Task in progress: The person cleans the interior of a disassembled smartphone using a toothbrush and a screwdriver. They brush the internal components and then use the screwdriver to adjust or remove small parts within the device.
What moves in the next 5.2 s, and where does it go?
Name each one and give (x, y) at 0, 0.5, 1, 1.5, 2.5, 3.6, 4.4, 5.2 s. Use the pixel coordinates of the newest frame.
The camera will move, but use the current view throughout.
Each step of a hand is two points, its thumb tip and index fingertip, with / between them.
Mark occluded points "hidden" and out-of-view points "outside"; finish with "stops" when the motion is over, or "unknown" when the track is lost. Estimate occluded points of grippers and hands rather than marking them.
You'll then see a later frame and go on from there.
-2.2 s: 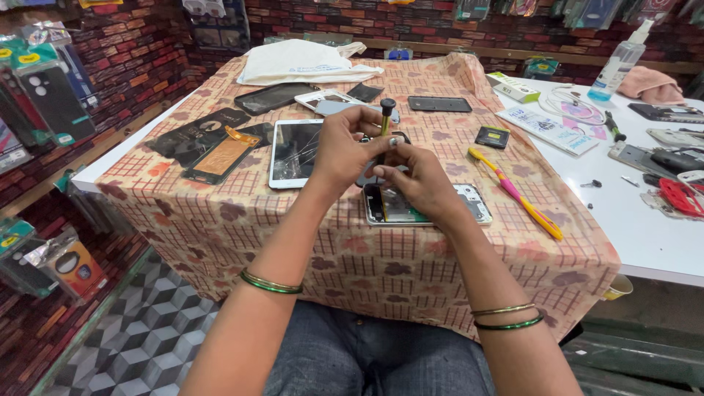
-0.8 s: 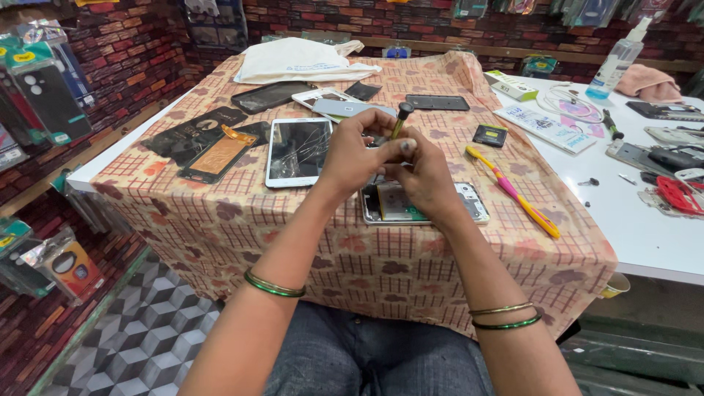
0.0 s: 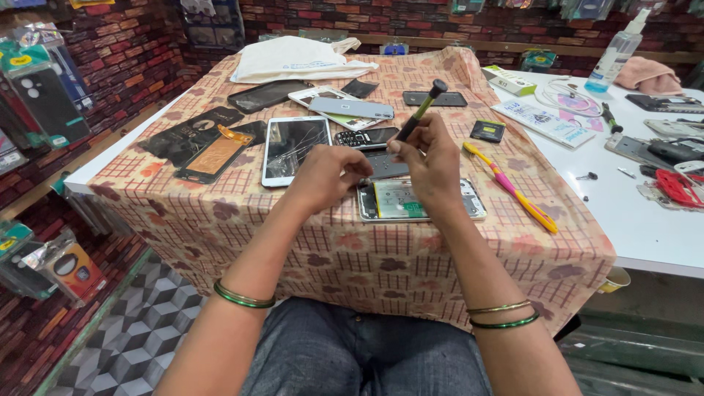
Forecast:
black and green screwdriver: (412, 122) (421, 120) (425, 120) (433, 120) (440, 118) (454, 108) (489, 121) (434, 148)
left hand: (361, 177)/(370, 168) (366, 174)/(367, 174) (372, 181)/(363, 172) (373, 161)/(367, 156) (376, 155)/(374, 156) (363, 184)/(353, 177) (375, 225)/(360, 170) (375, 226)/(360, 172)
right hand: (392, 142)/(407, 132) (393, 139)/(411, 129) (396, 139)/(411, 126) (399, 136)/(417, 125) (403, 136)/(420, 126) (420, 126)/(431, 114) (477, 113)/(485, 113) (462, 173)/(474, 169)

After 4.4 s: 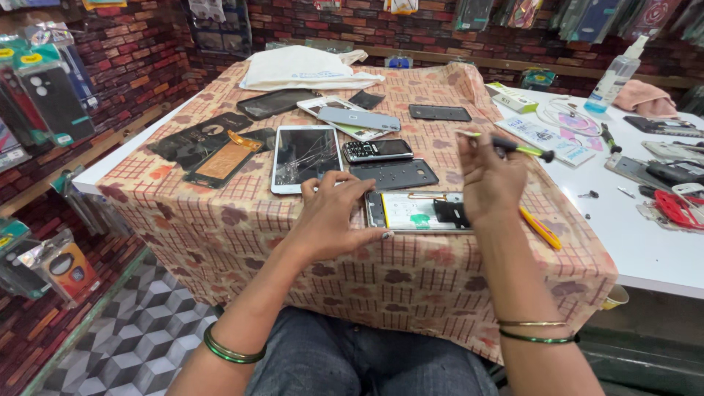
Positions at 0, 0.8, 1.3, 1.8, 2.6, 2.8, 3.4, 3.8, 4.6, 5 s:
black and green screwdriver: (506, 144) (451, 171) stops
opened smartphone with exposed battery: (425, 211) (427, 213) (423, 214) (422, 211) (418, 202) (415, 201) (421, 204) (418, 203) (397, 198) (399, 198)
left hand: (383, 239)/(369, 183) (382, 239)/(369, 186) (382, 241)/(366, 190) (379, 240)/(367, 183) (375, 237)/(368, 165) (375, 236)/(367, 163) (372, 233)/(367, 160) (363, 221)/(365, 162) (375, 204)/(353, 166) (382, 204)/(363, 173)
right hand: (484, 132)/(492, 132) (467, 189)/(479, 185) (439, 236)/(437, 184) (435, 239)/(433, 172) (425, 235)/(438, 175) (427, 234)/(441, 175) (473, 198)/(486, 164) (474, 200)/(485, 166) (461, 216)/(464, 184) (540, 178)/(536, 174)

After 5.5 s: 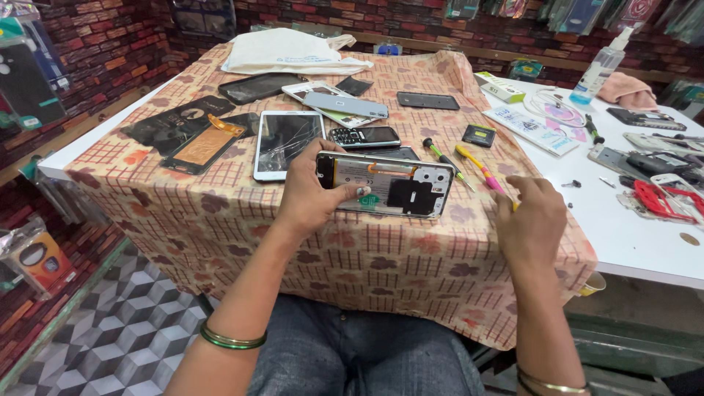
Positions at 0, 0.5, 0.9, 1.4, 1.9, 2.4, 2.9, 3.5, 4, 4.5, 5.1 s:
yellow and pink toothbrush: (497, 188) (505, 191) (389, 240) (377, 239) (367, 247) (356, 240) (362, 248) (410, 247) (426, 251) (433, 255) (428, 273)
right hand: (499, 194)/(509, 179) (511, 205)/(518, 202) (402, 252)/(412, 228) (405, 248)/(414, 225) (387, 253)/(396, 227) (383, 250)/(388, 223) (393, 253)/(396, 227) (430, 253)/(441, 228) (447, 272)/(461, 233) (449, 275)/(461, 233) (446, 287)/(459, 248)

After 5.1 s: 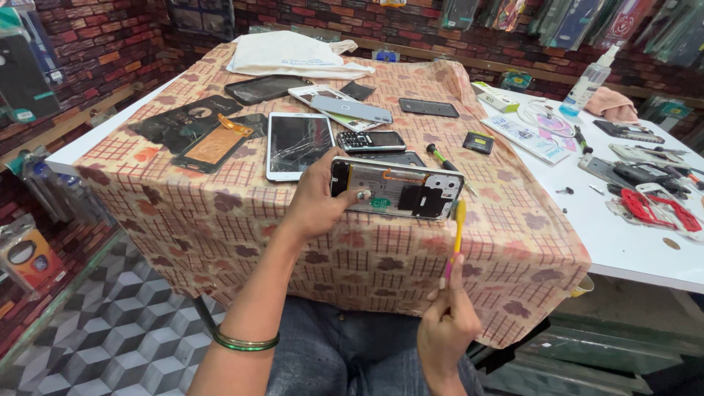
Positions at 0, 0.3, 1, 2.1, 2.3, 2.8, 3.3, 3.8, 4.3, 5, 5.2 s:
yellow and pink toothbrush: (451, 266) (490, 225) (497, 189) (440, 254) (435, 252) (446, 243) (434, 233) (426, 242) (428, 244) (455, 210) (477, 213)
left hand: (366, 193)/(359, 169) (366, 194)/(360, 169) (395, 201)/(371, 164) (411, 199)/(397, 174) (411, 200)/(399, 172) (412, 199)/(400, 172) (413, 198)/(403, 171) (412, 199)/(403, 172) (411, 201)/(402, 173) (409, 200)/(395, 176) (412, 200)/(394, 174)
right hand: (449, 286)/(463, 248) (472, 242)/(493, 215) (450, 197)/(477, 173) (436, 275)/(448, 241) (436, 266)/(448, 235) (442, 262)/(457, 230) (432, 256)/(440, 225) (427, 262)/(434, 231) (429, 266)/(436, 227) (483, 232)/(464, 205) (495, 216)/(485, 202)

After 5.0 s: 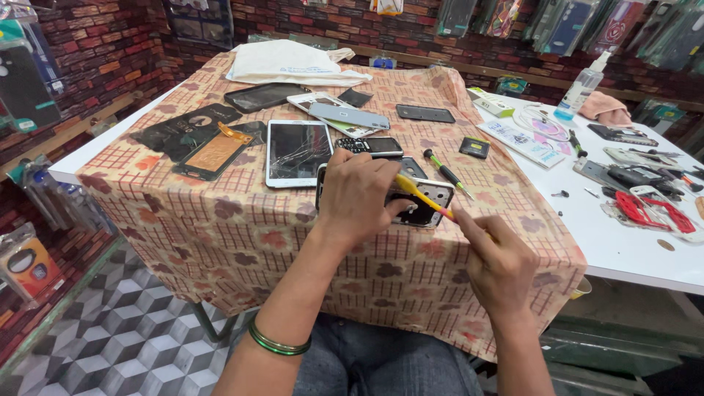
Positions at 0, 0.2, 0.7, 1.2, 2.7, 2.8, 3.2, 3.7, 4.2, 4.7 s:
yellow and pink toothbrush: (452, 216) (474, 218) (459, 216) (441, 218) (456, 275) (470, 263) (450, 282) (459, 271) (459, 265) (444, 255)
right hand: (480, 236)/(461, 211) (491, 221)/(481, 208) (474, 219)/(469, 207) (454, 225)/(462, 224) (467, 282)/(468, 285) (472, 272)/(476, 275) (456, 290)/(459, 296) (459, 283)/(461, 287) (457, 277)/(458, 284) (437, 266)/(441, 271)

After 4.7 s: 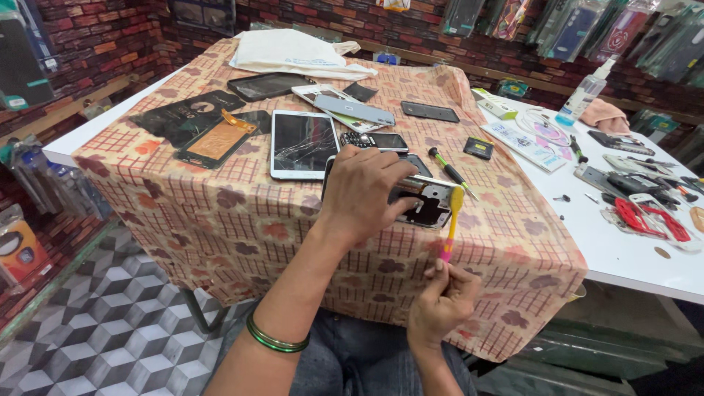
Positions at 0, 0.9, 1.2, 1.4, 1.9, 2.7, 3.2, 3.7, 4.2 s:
opened smartphone with exposed battery: (395, 194) (399, 194) (402, 193) (400, 192) (400, 195) (408, 195) stops
yellow and pink toothbrush: (447, 253) (436, 248) (412, 245) (432, 247) (415, 250) (399, 251) (417, 247) (424, 248) (405, 266)
left hand: (413, 205)/(411, 175) (372, 202)/(408, 160) (385, 208)/(392, 165) (391, 201)/(388, 163) (360, 149)/(356, 175) (363, 158)/(352, 164) (352, 162)/(353, 168) (352, 160)/(353, 167) (352, 162)/(351, 178)
right hand: (440, 264)/(443, 269) (430, 256)/(439, 252) (411, 253)/(416, 248) (426, 256)/(429, 252) (413, 257)/(416, 253) (406, 262)/(407, 252) (415, 257)/(418, 250) (416, 258)/(419, 251) (409, 272)/(413, 261)

